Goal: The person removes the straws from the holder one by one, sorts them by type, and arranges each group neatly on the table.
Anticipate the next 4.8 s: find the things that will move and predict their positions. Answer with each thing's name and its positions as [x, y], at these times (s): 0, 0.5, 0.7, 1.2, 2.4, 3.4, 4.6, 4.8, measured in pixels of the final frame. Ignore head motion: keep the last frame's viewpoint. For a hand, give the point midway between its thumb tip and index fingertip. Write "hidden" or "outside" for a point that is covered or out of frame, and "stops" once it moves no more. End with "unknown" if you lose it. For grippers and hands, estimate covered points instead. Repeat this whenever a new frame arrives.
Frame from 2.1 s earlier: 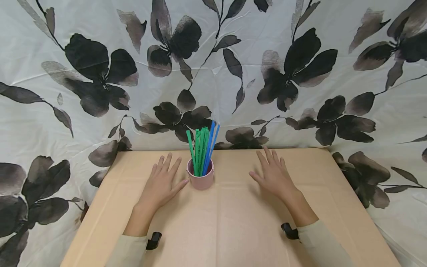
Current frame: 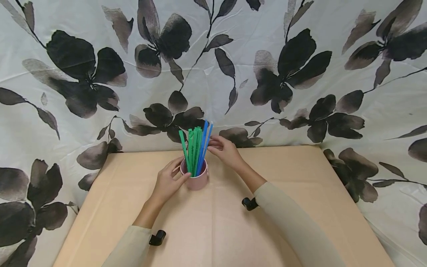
blue straw: [206, 149] [206, 149] [205, 149] [208, 149] [223, 133] [234, 140] [223, 172] [221, 177]
right hand: [207, 142] [204, 142] [204, 143] [205, 142] [223, 120] [236, 125] [222, 158] [219, 162]

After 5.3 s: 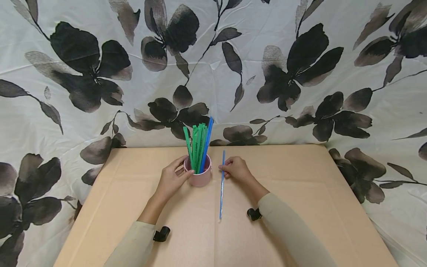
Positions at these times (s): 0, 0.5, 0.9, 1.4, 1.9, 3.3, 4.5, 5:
blue straw: [207, 144] [207, 144] [207, 144] [207, 144] [207, 144] [208, 144] [209, 141] [216, 131]
right hand: [220, 168] [217, 170] [217, 171] [218, 172] [218, 172] [207, 142] [209, 136] [215, 126]

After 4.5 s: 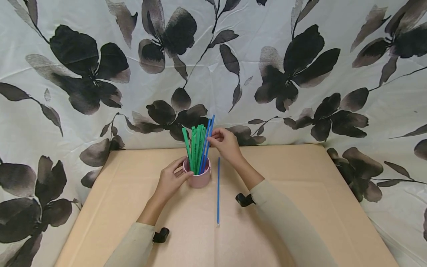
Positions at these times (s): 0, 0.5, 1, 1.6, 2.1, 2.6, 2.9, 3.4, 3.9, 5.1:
blue straw: [208, 142] [215, 133] [223, 127] [231, 140] [236, 156] [234, 169] [230, 176] [227, 184] [226, 190] [227, 190]
right hand: [208, 137] [214, 127] [224, 117] [232, 127] [235, 141] [233, 153] [230, 161] [226, 168] [223, 173] [223, 173]

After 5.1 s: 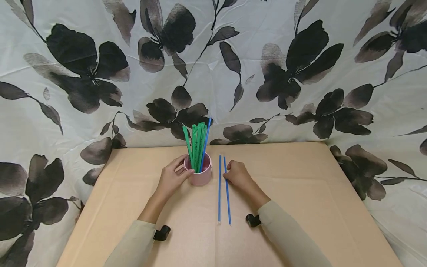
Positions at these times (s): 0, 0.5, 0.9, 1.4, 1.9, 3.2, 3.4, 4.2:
blue straw: [206, 144] [206, 144] [206, 144] [206, 144] [206, 144] [208, 144] [212, 140] [239, 125]
left hand: [189, 163] [191, 161] [189, 164] [186, 168] [183, 172] [188, 165] stops
right hand: [224, 173] [225, 171] [225, 174] [225, 172] [214, 157] [207, 141] [211, 136] [240, 119]

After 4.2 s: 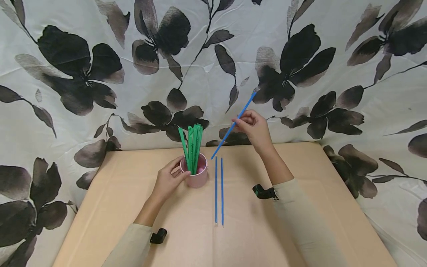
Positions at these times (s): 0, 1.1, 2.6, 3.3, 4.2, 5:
blue straw: [234, 125] [236, 165] [231, 186] [229, 188] [227, 198] [226, 198]
right hand: [235, 119] [237, 153] [228, 175] [227, 175] [227, 184] [216, 166]

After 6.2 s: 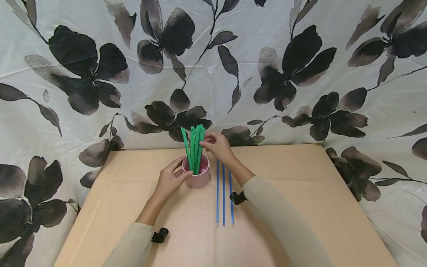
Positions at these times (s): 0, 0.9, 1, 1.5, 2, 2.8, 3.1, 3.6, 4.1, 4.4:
green wrapped straw: [201, 149] [210, 144] [212, 142] [227, 138] [242, 147] [244, 170] [243, 181] [239, 187] stops
right hand: [199, 141] [211, 128] [214, 125] [231, 120] [242, 127] [243, 149] [242, 161] [238, 166] [234, 168] [234, 168]

